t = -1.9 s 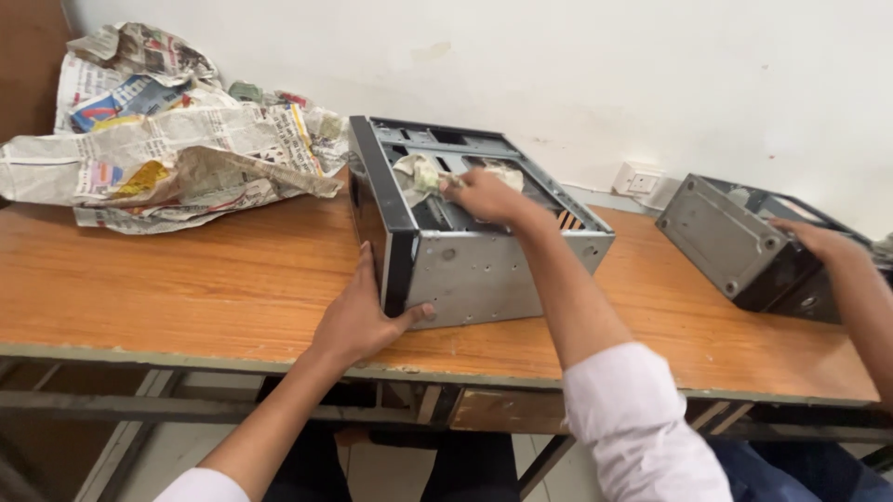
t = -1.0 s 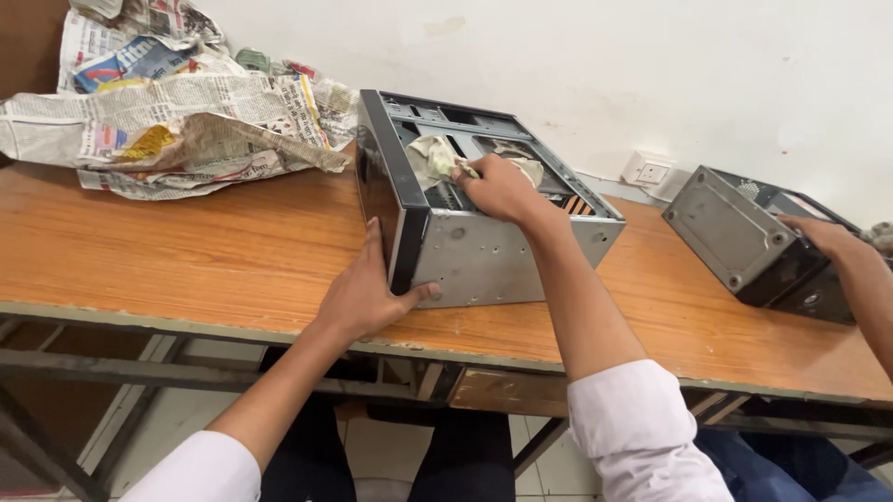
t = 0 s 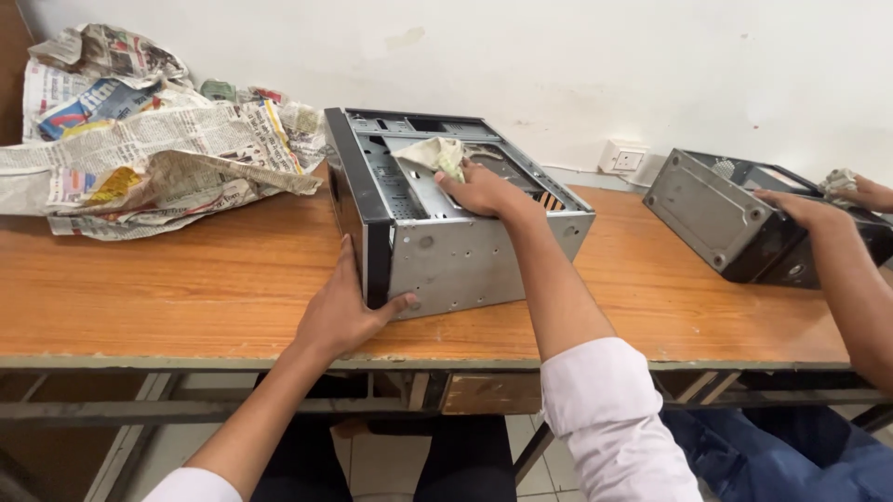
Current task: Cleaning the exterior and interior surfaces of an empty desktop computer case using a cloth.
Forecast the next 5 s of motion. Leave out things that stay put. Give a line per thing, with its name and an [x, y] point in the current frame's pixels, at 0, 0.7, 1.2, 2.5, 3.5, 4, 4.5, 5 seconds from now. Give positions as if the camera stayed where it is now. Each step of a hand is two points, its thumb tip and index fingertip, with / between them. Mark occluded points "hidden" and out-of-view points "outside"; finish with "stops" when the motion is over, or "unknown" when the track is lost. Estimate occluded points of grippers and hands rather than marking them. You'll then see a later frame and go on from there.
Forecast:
pale cleaning cloth: [438, 156] [562, 119] [529, 173] [556, 182] [493, 215] [437, 204] [468, 196] [459, 190]
right hand: [437, 175]/[458, 163] [586, 122]/[566, 117] [541, 187]/[559, 171] [568, 224]/[582, 199] [470, 250]/[487, 220] [437, 216]/[435, 211] [385, 193]/[417, 226] [378, 180]/[422, 231]

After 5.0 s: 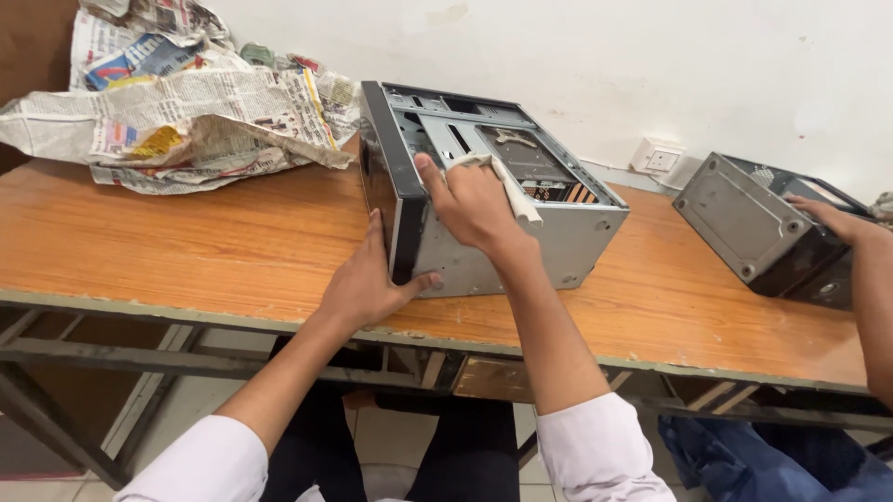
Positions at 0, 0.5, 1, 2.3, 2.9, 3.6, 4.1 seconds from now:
pale cleaning cloth: [500, 176] [494, 175] [498, 180] [481, 207] [499, 145] [432, 264] [535, 254]
left hand: [440, 280]/[365, 210] [440, 284]/[364, 210] [439, 285]/[364, 213] [438, 284]/[364, 211] [441, 286]/[365, 214] [414, 287]/[373, 215] [437, 285]/[366, 211]
right hand: [420, 159]/[457, 215] [431, 151]/[465, 209] [425, 156]/[454, 208] [457, 237]/[462, 207] [522, 147]/[531, 153] [399, 308]/[436, 246] [506, 260]/[557, 233]

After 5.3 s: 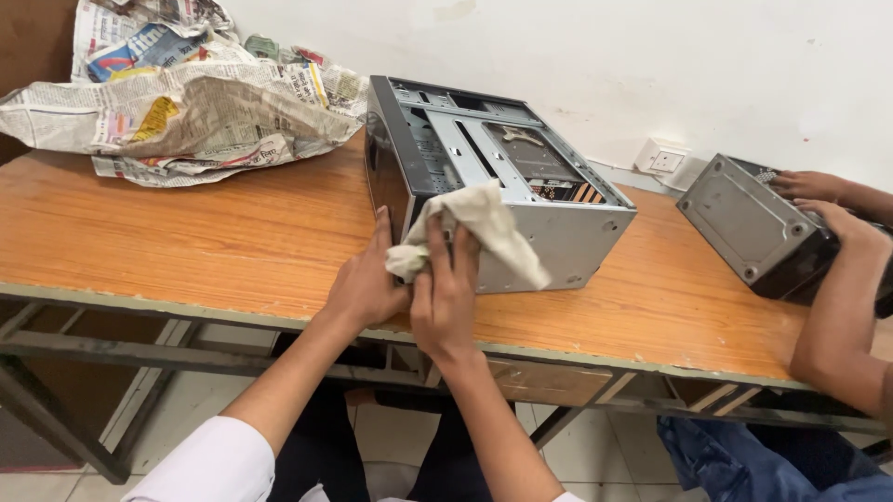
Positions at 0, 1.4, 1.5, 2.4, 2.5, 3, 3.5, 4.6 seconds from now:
pale cleaning cloth: [467, 227] [536, 282] [543, 280] [583, 259] [533, 242] [592, 234] [541, 238] [582, 214]
left hand: [417, 284]/[375, 207] [441, 278]/[370, 208] stops
right hand: [434, 268]/[454, 212] [535, 288]/[571, 263] [541, 287]/[567, 263] [539, 281]/[571, 249] [502, 281]/[523, 240] [561, 249]/[614, 227] [514, 260]/[562, 232] [560, 221]/[602, 193]

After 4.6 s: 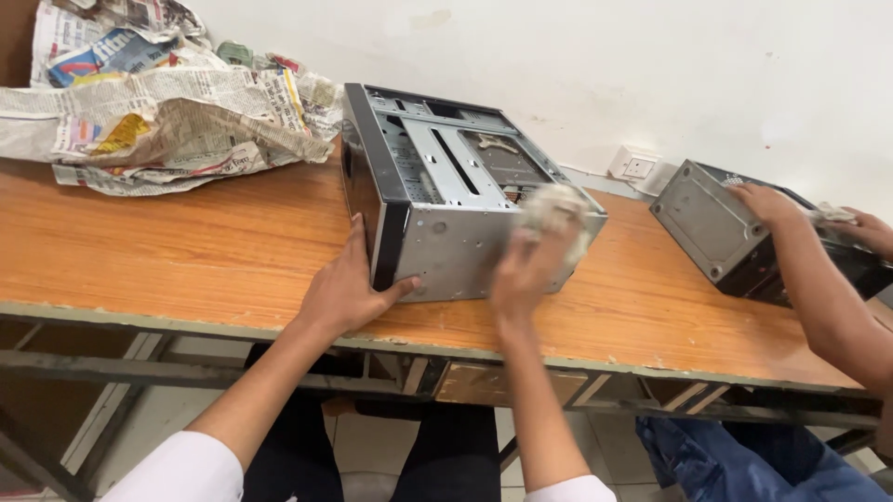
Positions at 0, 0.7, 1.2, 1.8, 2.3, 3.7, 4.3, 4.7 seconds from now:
pale cleaning cloth: [555, 216] [437, 207] [447, 205] [469, 252] [458, 207] [381, 204] [491, 209] [457, 187]
left hand: [421, 285]/[349, 213] [420, 287]/[350, 215] [417, 289]/[350, 217] [400, 295]/[350, 215] [396, 294]/[352, 217] [397, 298]/[368, 227] [411, 301]/[350, 218] [412, 298]/[349, 216]
right hand: [534, 223]/[574, 195] [440, 214]/[444, 194] [444, 227]/[451, 190] [433, 289]/[474, 240] [436, 247]/[449, 194] [397, 244]/[381, 200] [484, 234]/[484, 198] [472, 186]/[451, 174]

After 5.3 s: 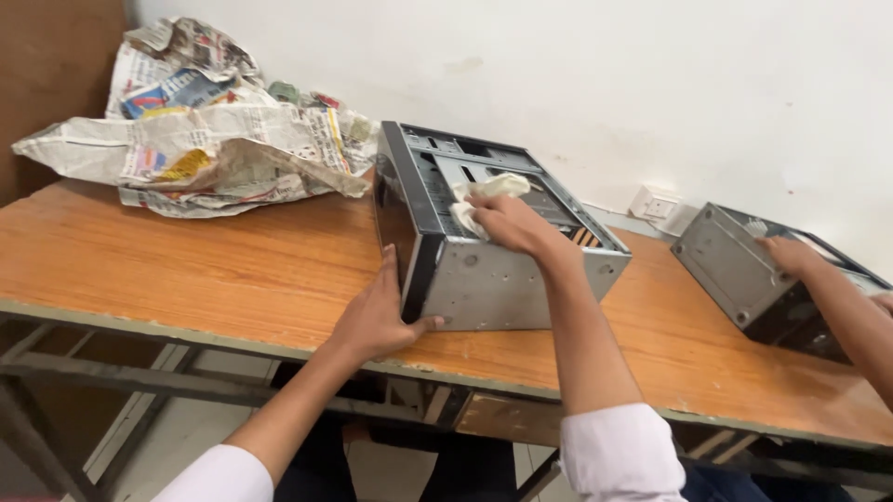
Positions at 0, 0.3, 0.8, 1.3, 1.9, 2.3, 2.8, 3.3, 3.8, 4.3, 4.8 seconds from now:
pale cleaning cloth: [484, 197] [480, 194] [468, 197] [474, 193] [468, 196] [468, 193] [483, 188] [463, 194] [466, 192] [493, 185] [468, 197]
right hand: [479, 211]/[469, 195] [473, 209]/[465, 194] [466, 200]/[475, 193] [468, 196]/[477, 190] [466, 200]/[474, 190] [464, 201]/[463, 192] [490, 202]/[491, 195] [469, 209]/[466, 196] [475, 206]/[472, 197] [498, 208]/[497, 192] [474, 210]/[469, 195]

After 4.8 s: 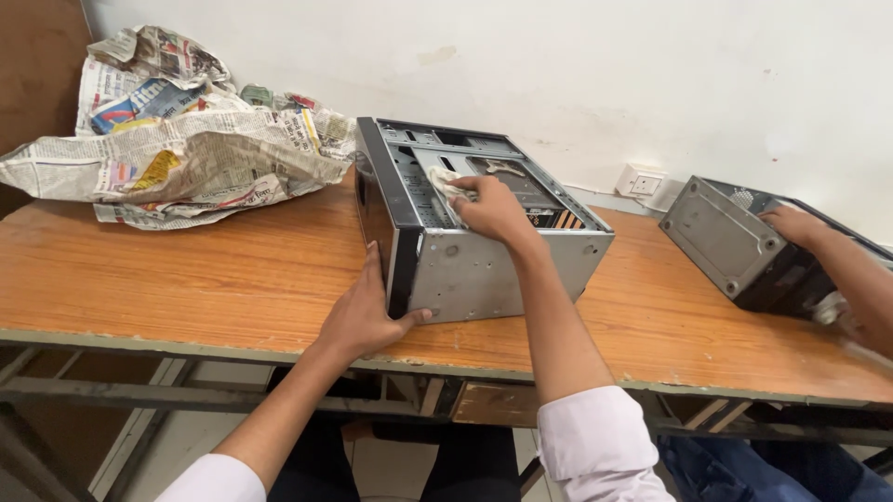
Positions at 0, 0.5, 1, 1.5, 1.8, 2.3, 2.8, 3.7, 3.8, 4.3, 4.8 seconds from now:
pale cleaning cloth: [448, 185] [472, 173] [449, 186] [450, 171] [459, 184] [520, 152] [471, 181] [476, 170] [473, 166] [479, 176] [472, 165]
right hand: [454, 199]/[449, 184] [472, 192]/[466, 181] [461, 203]/[448, 180] [461, 190]/[456, 175] [468, 200]/[468, 192] [538, 121]/[533, 105] [470, 195]/[462, 184] [453, 190]/[450, 177] [448, 183]/[445, 174] [455, 200]/[451, 185] [444, 180]/[441, 171]

